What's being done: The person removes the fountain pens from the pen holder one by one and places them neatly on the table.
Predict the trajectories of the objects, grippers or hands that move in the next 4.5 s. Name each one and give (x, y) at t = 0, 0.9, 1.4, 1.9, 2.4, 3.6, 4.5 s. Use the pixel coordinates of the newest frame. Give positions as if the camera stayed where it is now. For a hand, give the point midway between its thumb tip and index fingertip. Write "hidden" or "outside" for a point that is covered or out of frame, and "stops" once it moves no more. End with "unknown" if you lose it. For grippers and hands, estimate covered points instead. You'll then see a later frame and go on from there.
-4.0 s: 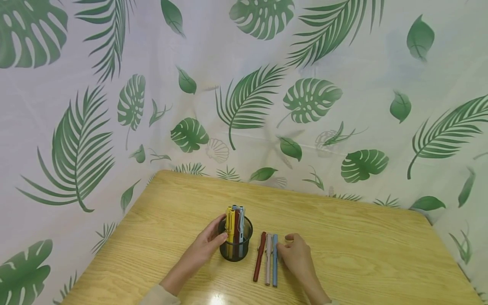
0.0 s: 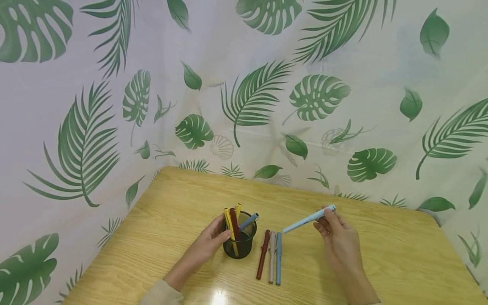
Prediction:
light blue fountain pen: (309, 219) (344, 234) (341, 238) (342, 240) (327, 247) (299, 260) (294, 260)
right hand: (324, 202) (354, 217) (349, 217) (349, 220) (334, 224) (305, 233) (296, 232)

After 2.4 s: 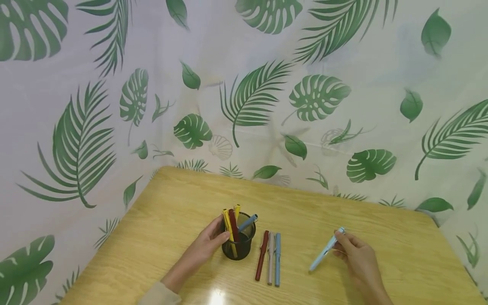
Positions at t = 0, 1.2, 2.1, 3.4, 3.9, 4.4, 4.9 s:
light blue fountain pen: (327, 249) (303, 264) (298, 264) (295, 278) stops
right hand: (333, 225) (304, 234) (295, 233) (281, 223) (267, 217) (259, 214) (254, 216)

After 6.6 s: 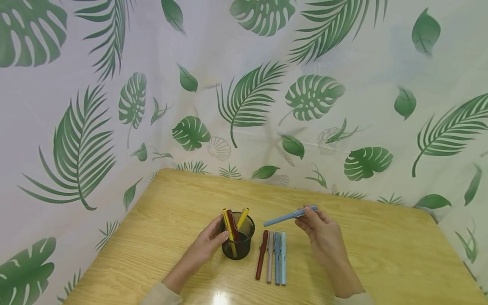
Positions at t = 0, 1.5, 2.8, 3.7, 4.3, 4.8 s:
steel blue fountain pen: (291, 216) (348, 244) (308, 260) (300, 262) stops
right hand: (307, 203) (351, 220) (313, 232) (304, 230) stops

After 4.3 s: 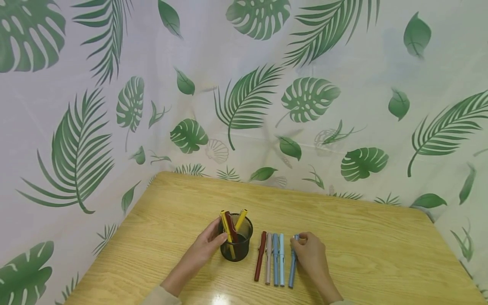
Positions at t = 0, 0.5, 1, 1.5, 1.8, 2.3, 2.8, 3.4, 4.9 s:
yellow fountain pen: (239, 224) (239, 224) (239, 224) (239, 224) (239, 224) (239, 224) (239, 224) (239, 225) (278, 220)
right hand: (300, 230) (299, 231) (300, 229) (291, 222) (282, 216) (262, 208) (251, 208) (247, 211) (297, 208)

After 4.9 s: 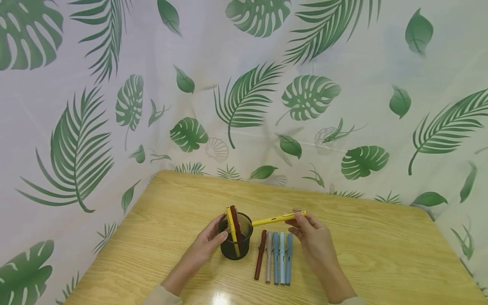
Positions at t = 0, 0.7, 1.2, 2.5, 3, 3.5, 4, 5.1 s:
yellow fountain pen: (278, 219) (316, 220) (332, 222) (338, 242) (328, 247) (318, 252) (309, 258) (298, 260)
right hand: (297, 206) (332, 205) (347, 206) (345, 221) (334, 224) (325, 229) (314, 230) (303, 230)

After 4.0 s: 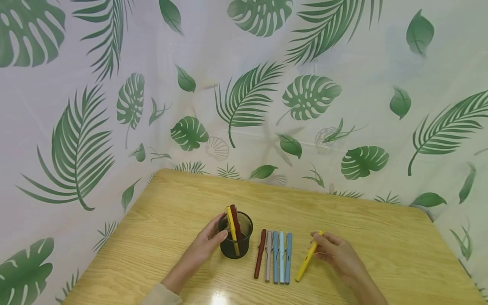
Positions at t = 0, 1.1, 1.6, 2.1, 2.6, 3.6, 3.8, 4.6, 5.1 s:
yellow fountain pen: (309, 257) (298, 259) (298, 258) (298, 259) stops
right hand: (314, 229) (303, 230) (301, 230) (301, 231) (301, 231) (303, 228) (299, 224) (271, 213) (255, 207)

